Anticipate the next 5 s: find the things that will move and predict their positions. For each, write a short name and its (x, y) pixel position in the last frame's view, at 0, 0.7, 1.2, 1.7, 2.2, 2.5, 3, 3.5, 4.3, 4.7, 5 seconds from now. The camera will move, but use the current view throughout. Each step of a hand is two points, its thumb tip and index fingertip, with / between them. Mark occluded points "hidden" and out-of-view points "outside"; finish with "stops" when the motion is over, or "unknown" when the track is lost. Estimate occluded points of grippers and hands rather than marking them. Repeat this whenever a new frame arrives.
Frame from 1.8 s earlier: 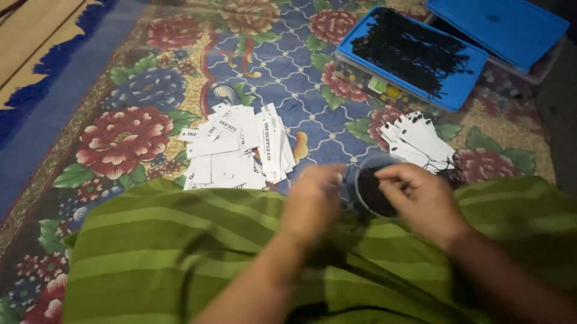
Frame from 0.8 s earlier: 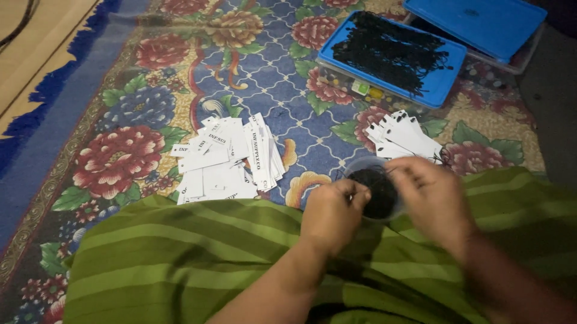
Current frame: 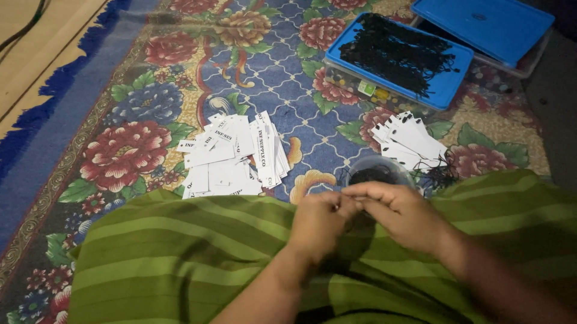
white paper hang tag: hidden (330, 204) (335, 210) (351, 211) (350, 213) (349, 212) (354, 219) (345, 235) (292, 185) (346, 179) (330, 177)
black tag string: (379, 184) (353, 206) (355, 211) (358, 205) (355, 205) (352, 205) (357, 208) (361, 212) (279, 156) (338, 163) (304, 163)
left hand: (356, 205)/(353, 212) (342, 203)/(342, 216) (329, 194)/(326, 192) (344, 225)/(341, 232) (347, 220)/(345, 232) (348, 216)/(346, 229) (356, 223)/(345, 240) (355, 215)/(346, 230) (281, 163)/(290, 163) (342, 173)/(346, 169) (313, 168)/(315, 173)
right hand: (364, 200)/(342, 190) (363, 212)/(358, 218) (357, 215)/(356, 221) (368, 208)/(367, 213) (360, 213)/(356, 205) (360, 211)/(357, 210) (359, 221)/(360, 221) (358, 220)/(365, 224) (352, 256)/(346, 241) (346, 201)/(332, 198) (366, 192)/(359, 195)

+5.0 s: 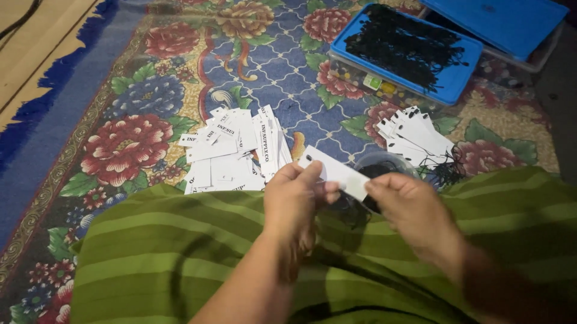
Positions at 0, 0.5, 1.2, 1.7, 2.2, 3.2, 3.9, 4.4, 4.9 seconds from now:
white paper hang tag: (335, 173) (344, 157) (429, 145) (436, 148) stops
white paper hang tag: hidden hidden hidden hidden (245, 169) (257, 170) (341, 217) (344, 226) (361, 182)
black tag string: (309, 158) (312, 152) (421, 145) (422, 145) (422, 145) hidden hidden hidden hidden
black tag string: hidden hidden hidden hidden hidden (404, 161) (361, 182) (357, 188) (392, 169)
left hand: (318, 163)/(320, 168) (323, 154)/(321, 155) (244, 176)/(225, 170) (257, 179)/(223, 169) (254, 183)/(231, 175) (260, 186)/(253, 190) (353, 197)/(362, 186) (364, 190)/(367, 192) (344, 204)/(341, 199)
right hand: (372, 188)/(365, 191) (377, 172)/(371, 177) (443, 141)/(455, 140) (377, 192)/(375, 186) (381, 169)/(373, 165) (417, 161)/(403, 151) (368, 183)/(363, 179) (362, 192)/(356, 186) (398, 173)/(396, 169)

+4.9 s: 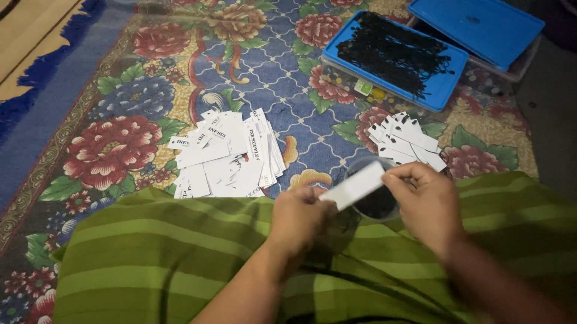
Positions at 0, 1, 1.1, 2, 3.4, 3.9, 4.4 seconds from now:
white paper hang tag: (352, 187) (359, 186) (358, 188) (362, 202) (332, 198) (326, 186) (412, 140)
black tag string: (383, 175) (346, 194) (347, 193) (346, 181) (313, 173) (302, 168) (400, 119)
left hand: (337, 209)/(333, 204) (350, 202)/(353, 200) (348, 200)/(349, 201) (353, 191)/(343, 169) (315, 181)/(317, 182) (305, 175)/(307, 175) (244, 170)/(235, 163)
right hand: (389, 179)/(386, 175) (351, 198)/(348, 195) (352, 197)/(349, 193) (364, 183)/(356, 185) (345, 205)/(343, 196) (347, 203)/(347, 197) (418, 147)/(423, 165)

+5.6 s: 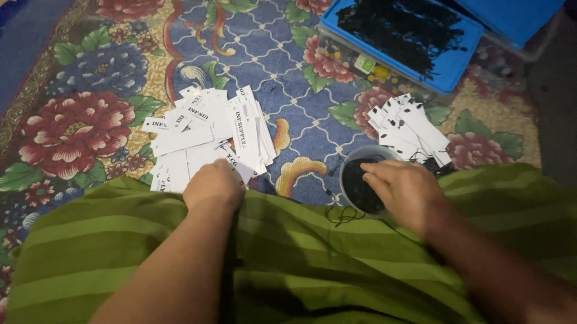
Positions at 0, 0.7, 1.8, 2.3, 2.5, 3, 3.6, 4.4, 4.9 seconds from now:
white paper hang tag: (234, 167) (233, 150) (340, 217) (338, 210) (334, 224) (322, 260) (343, 216) (346, 251) (358, 253)
black tag string: hidden (386, 188) (364, 202) (369, 197) (384, 174) (435, 143) (351, 213) (340, 211) (311, 207)
left hand: (234, 184)/(225, 179) (220, 154)/(221, 156) (332, 211)/(344, 207) (343, 211)/(343, 212) (330, 220)/(342, 229) (324, 253)/(303, 257) (342, 230)/(350, 207) (332, 220)/(336, 231) (238, 182)/(252, 180)
right hand: (369, 178)/(363, 170) (386, 189)/(381, 185) (370, 197)/(367, 204) (376, 193)/(374, 201) (421, 156)/(415, 158) (443, 140)/(437, 144) (358, 210)/(360, 223) (344, 222)/(339, 201) (347, 220)/(342, 213)

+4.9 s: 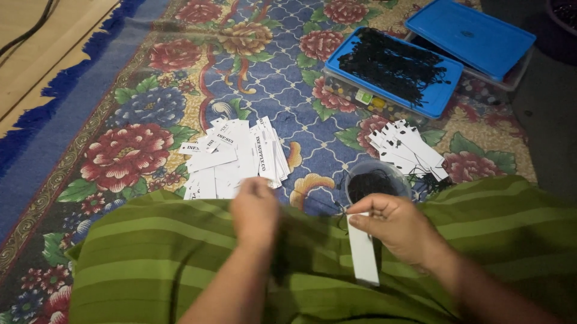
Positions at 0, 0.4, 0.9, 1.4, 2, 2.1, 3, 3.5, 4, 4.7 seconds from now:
white paper hang tag: (362, 249) (344, 235) (400, 220) (344, 205) (415, 150) (417, 153) (425, 149) stops
white paper hang tag: hidden hidden hidden hidden hidden hidden (260, 158) (253, 158) (268, 158) (320, 198)
white paper hang tag: hidden hidden hidden hidden hidden hidden (270, 157) (293, 178) stops
black tag string: (320, 209) (312, 199) (356, 196) (322, 184) (403, 132) (402, 134) (401, 131) hidden hidden hidden
black tag string: hidden hidden hidden hidden hidden hidden hidden (373, 181) (374, 189) (382, 190)
left hand: (258, 189)/(269, 188) (243, 189)/(256, 192) (321, 213)/(317, 218) (322, 191)/(322, 200) (250, 180)/(247, 176) (244, 179)/(234, 174) (252, 184)/(252, 186) (260, 170)/(251, 176) (276, 179)/(269, 185) (306, 207)/(310, 190)
right hand: (351, 221)/(347, 215) (369, 207)/(369, 209) (391, 179)/(386, 176) (346, 207)/(339, 208) (416, 155)/(419, 164) (416, 158)/(424, 170) (364, 192)/(363, 192) (380, 184)/(373, 173) (384, 197)/(374, 182) (389, 188)/(393, 181)

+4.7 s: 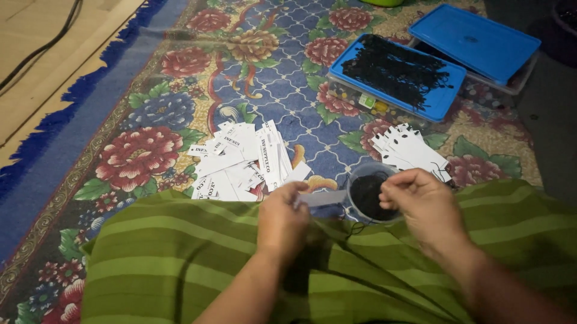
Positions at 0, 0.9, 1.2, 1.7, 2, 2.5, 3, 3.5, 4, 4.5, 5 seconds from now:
white paper hang tag: (320, 199) (354, 206) (348, 210) (383, 205) (389, 200) (380, 211) (356, 215) (373, 219) (358, 207) (385, 185) (432, 153)
black tag string: (380, 191) (355, 199) (346, 204) (341, 194) (326, 189) (365, 195) (345, 194) (353, 193) (333, 188) (385, 156) (416, 136)
left hand: (306, 207)/(310, 191) (357, 205)/(363, 202) (344, 206)/(352, 209) (306, 207)/(308, 215) (272, 200)/(283, 203) (362, 207)/(368, 202) (334, 203)/(337, 209) (350, 201)/(355, 208) (341, 194)/(347, 198) (360, 218)/(362, 230) (314, 212)/(316, 214)
right hand: (387, 190)/(391, 183) (360, 202)/(359, 202) (352, 205)/(345, 200) (378, 197)/(376, 188) (384, 182)/(384, 176) (371, 196)/(368, 188) (389, 180)/(387, 172) (365, 193)/(348, 192) (364, 190)/(361, 174) (386, 178)/(375, 173) (428, 155)/(426, 152)

